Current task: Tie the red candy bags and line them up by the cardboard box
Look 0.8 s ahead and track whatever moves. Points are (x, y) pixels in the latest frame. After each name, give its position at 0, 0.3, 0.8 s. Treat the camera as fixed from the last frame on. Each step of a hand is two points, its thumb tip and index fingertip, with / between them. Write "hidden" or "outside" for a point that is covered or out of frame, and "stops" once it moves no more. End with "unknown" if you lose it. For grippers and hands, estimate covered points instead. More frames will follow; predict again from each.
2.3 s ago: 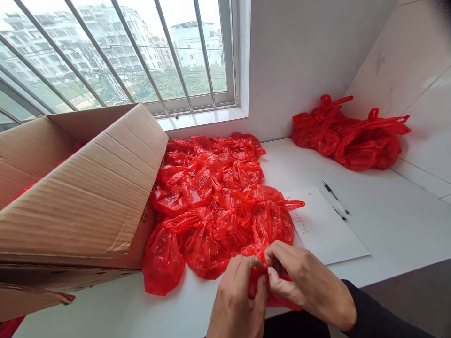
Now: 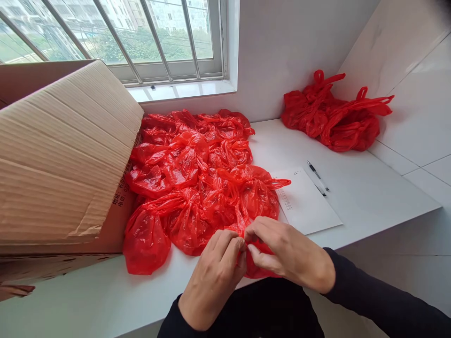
right hand: (254, 248)/(250, 249) (258, 250)/(255, 252) (258, 247)/(259, 247)

